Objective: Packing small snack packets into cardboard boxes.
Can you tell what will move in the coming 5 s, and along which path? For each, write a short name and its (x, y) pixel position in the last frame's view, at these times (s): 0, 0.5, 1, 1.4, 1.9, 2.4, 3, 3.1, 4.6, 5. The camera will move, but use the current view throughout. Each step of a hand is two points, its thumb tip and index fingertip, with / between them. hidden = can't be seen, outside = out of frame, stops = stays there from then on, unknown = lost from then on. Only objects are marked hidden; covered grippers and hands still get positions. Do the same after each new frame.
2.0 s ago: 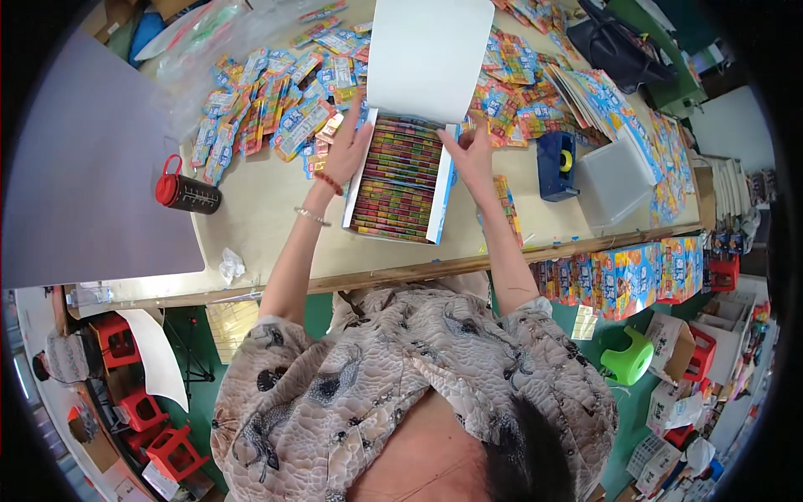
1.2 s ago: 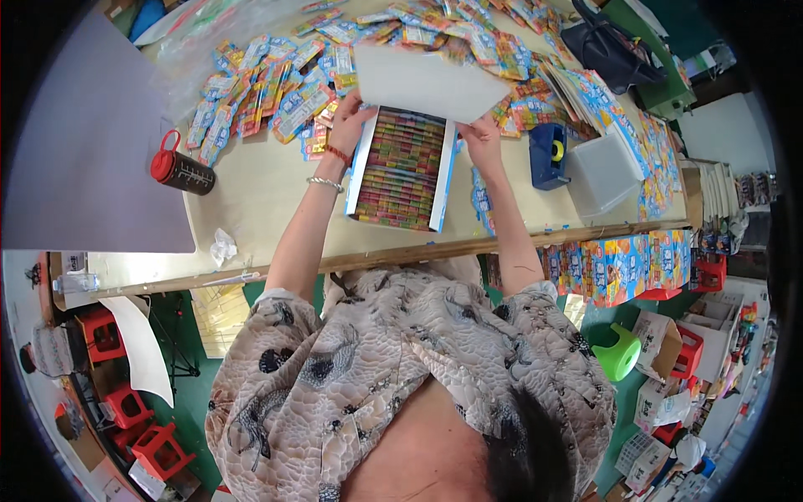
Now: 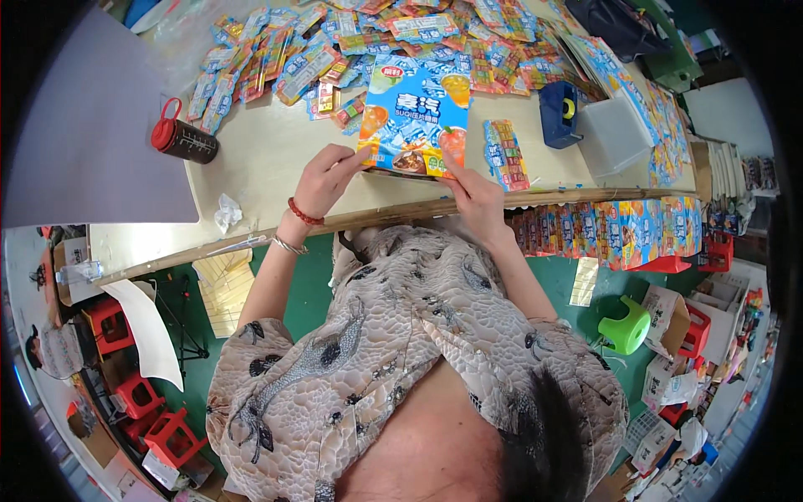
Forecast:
blue printed snack box: (415, 115) (415, 119) (407, 119) (424, 123) (424, 121) (422, 121) (433, 118) (432, 117) (425, 123) (522, 138)
piece of clear tape: hidden hidden hidden hidden (568, 125) (567, 158) (453, 170) (452, 170) hidden hidden
left hand: (361, 168)/(371, 148) (363, 176)/(370, 152) (385, 181)/(402, 168) (416, 184)/(431, 172) (415, 184)/(432, 170) (419, 185)/(431, 169) (428, 184)/(445, 163) (428, 185)/(446, 164) (393, 150)/(360, 117) (465, 190)/(462, 122)
right hand: (447, 182)/(445, 154) (439, 187)/(441, 162) (435, 191)/(426, 171) (589, 132)/(590, 139) (568, 124)/(569, 135) (570, 154)/(569, 159) (464, 171)/(461, 179) (457, 172)/(454, 181) (470, 121)/(464, 126) (560, 182)/(555, 150)

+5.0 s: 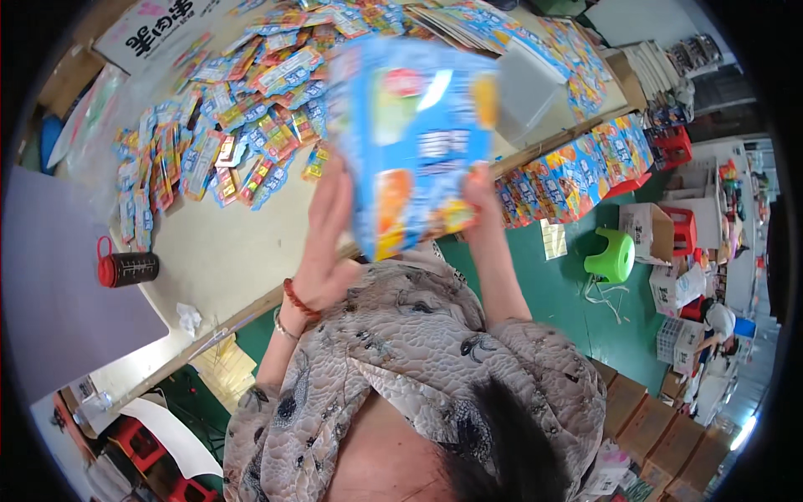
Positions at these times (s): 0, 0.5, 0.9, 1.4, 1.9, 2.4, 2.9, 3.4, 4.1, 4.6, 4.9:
blue printed snack box: (414, 144) (615, 164) (603, 161) stops
snack box with white interior: hidden hidden (497, 22) (497, 22) (492, 22) outside (253, 140) (271, 191) (259, 206) (264, 202) (266, 203)
left hand: (363, 233)/(335, 168) (334, 217)/(328, 181) (331, 214)/(328, 185) (336, 229)/(329, 199) (326, 242)/(316, 206) (333, 207)/(296, 162) (236, 119)/(206, 139) (224, 215)/(209, 191) (281, 222)/(249, 200) (280, 232)/(263, 212) (307, 246)/(287, 229)
right hand: (464, 176)/(455, 140) (622, 190)/(622, 191) (616, 182)/(618, 185) (538, 57)/(544, 53) (497, 60)/(492, 54) outside outside (274, 132)/(280, 130) (282, 141)/(281, 128) (276, 176)/(269, 174) (265, 184)/(257, 185)

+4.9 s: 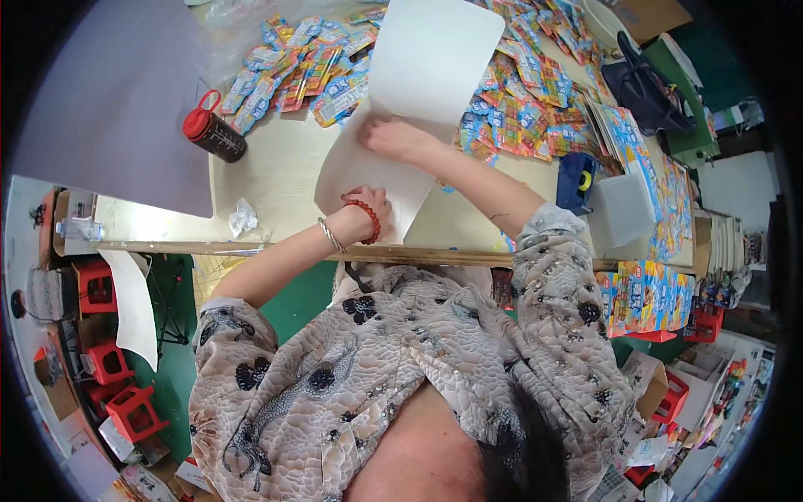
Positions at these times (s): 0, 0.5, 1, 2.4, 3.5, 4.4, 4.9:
snack box with white interior: (376, 169) (339, 177) (338, 159) (348, 158) (348, 158) (300, 165) (298, 166)
clear ridged plastic tray insert: hidden hidden (623, 209) (621, 206) (370, 84) (308, 165) (306, 178)
left hand: (386, 227)/(376, 202) (380, 239)/(356, 207) (353, 211)/(345, 183) (378, 187)/(377, 174) (345, 125)/(302, 85) (331, 204)/(336, 192) (439, 170)/(435, 137)
right hand: (382, 153)/(375, 149) (507, 159)/(510, 152) (605, 220)/(615, 220) (613, 216)/(617, 218) (445, 34)/(440, 21) (449, 87)/(461, 68) (466, 20)/(480, 15)

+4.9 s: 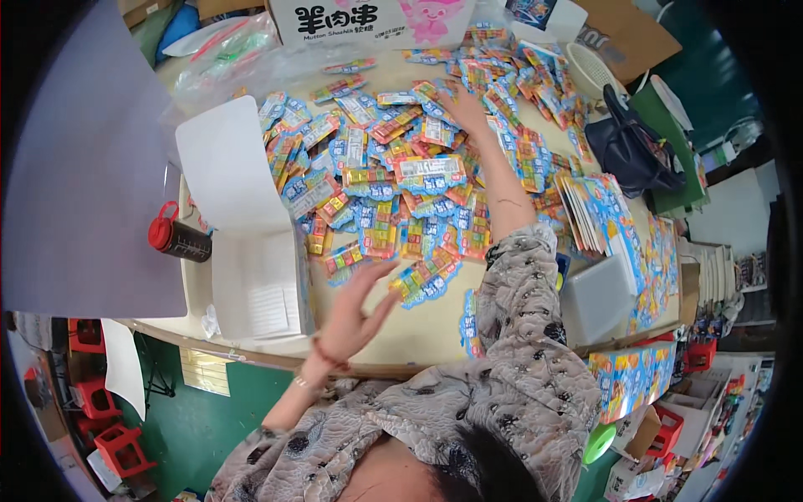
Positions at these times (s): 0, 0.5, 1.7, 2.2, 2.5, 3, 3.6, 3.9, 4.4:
stack of colorful snack packets: hidden hidden (436, 195) (456, 191) (444, 210) (441, 238) (414, 239) (395, 241) (383, 262)
left hand: (393, 295)/(389, 261) (418, 152)/(376, 135) (379, 231)/(361, 215) (407, 201)/(376, 179) (407, 210)/(390, 157) (394, 220)/(369, 206) (370, 225)/(361, 223) (369, 248)/(360, 238) (352, 281)/(368, 269)
right hand: (437, 93)/(453, 83) (434, 129)/(444, 110) (438, 205)/(463, 197) (450, 196)/(460, 193) (452, 219)/(466, 213) (435, 245)/(444, 230) (419, 252)/(426, 242) (413, 267)/(421, 260) (464, 274)/(467, 264)

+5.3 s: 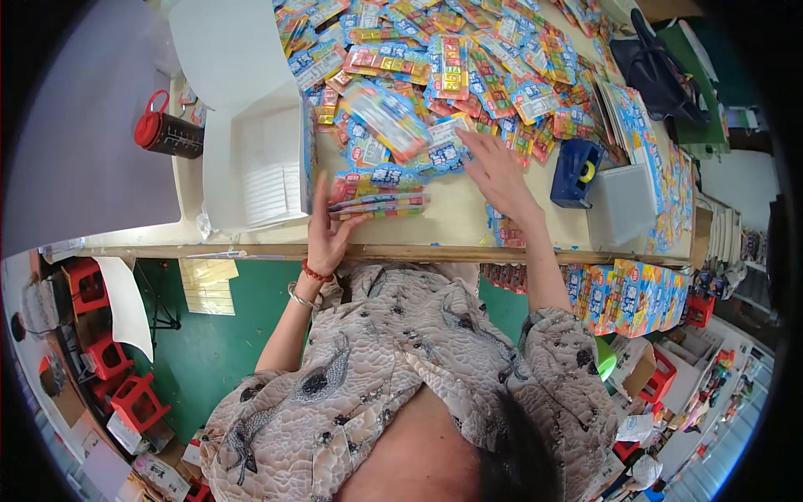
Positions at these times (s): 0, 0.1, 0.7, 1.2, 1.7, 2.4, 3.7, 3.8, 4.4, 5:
stack of colorful snack packets: (379, 201) (379, 200) (394, 209) (394, 220) (386, 214) (389, 214) (406, 204) (407, 205) (408, 218) (415, 209)
colorful snack packet: hidden hidden hidden hidden hidden hidden (456, 131) (456, 131) (430, 154) (421, 149)
left hand: (361, 216)/(334, 182) (363, 216)/(342, 182) (379, 227)/(366, 194) (378, 237)/(376, 207) (373, 233)/(367, 202) (374, 236)/(368, 202) (395, 230)/(379, 165) (396, 231)/(377, 162) (393, 241)/(384, 193) (397, 238)/(394, 177)
right hand: (466, 165)/(462, 127) (453, 147)/(450, 115) (468, 153)/(439, 136) (375, 167)/(367, 133) (441, 194)/(425, 177) (366, 136)/(336, 129) (427, 183)/(429, 172) (425, 187)/(426, 179) (460, 166)/(463, 153) (483, 126)/(469, 109)

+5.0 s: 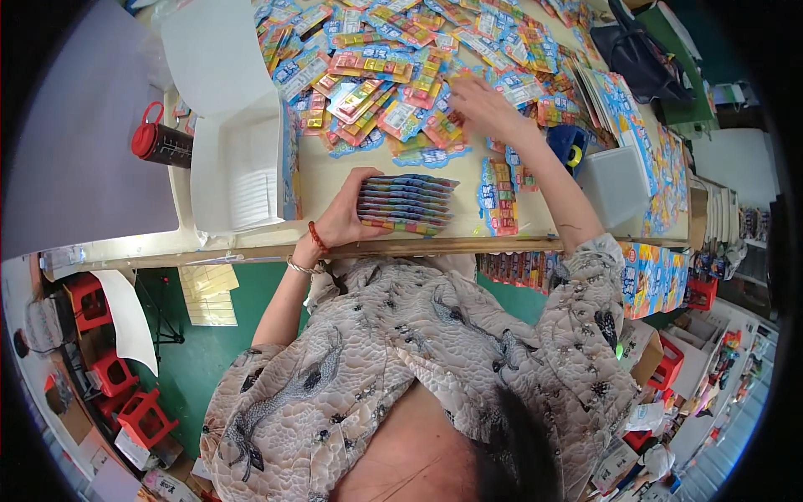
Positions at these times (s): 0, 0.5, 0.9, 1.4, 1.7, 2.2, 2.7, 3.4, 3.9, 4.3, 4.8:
left hand: (389, 235)/(383, 175) (390, 233)/(368, 159) (388, 236)/(385, 173) (391, 236)/(349, 151) (393, 234)/(354, 151) (384, 234)/(357, 157) (384, 234)/(354, 156) (385, 232)/(356, 153) (387, 231)/(349, 150) (388, 234)/(349, 152) unknown
right hand: (468, 121)/(453, 105) (420, 168)/(420, 158) (438, 118)/(409, 107) (452, 166)/(434, 162) (468, 200)/(449, 163) (472, 180)/(450, 157) (460, 186)/(444, 167) (449, 196)/(444, 169) stops

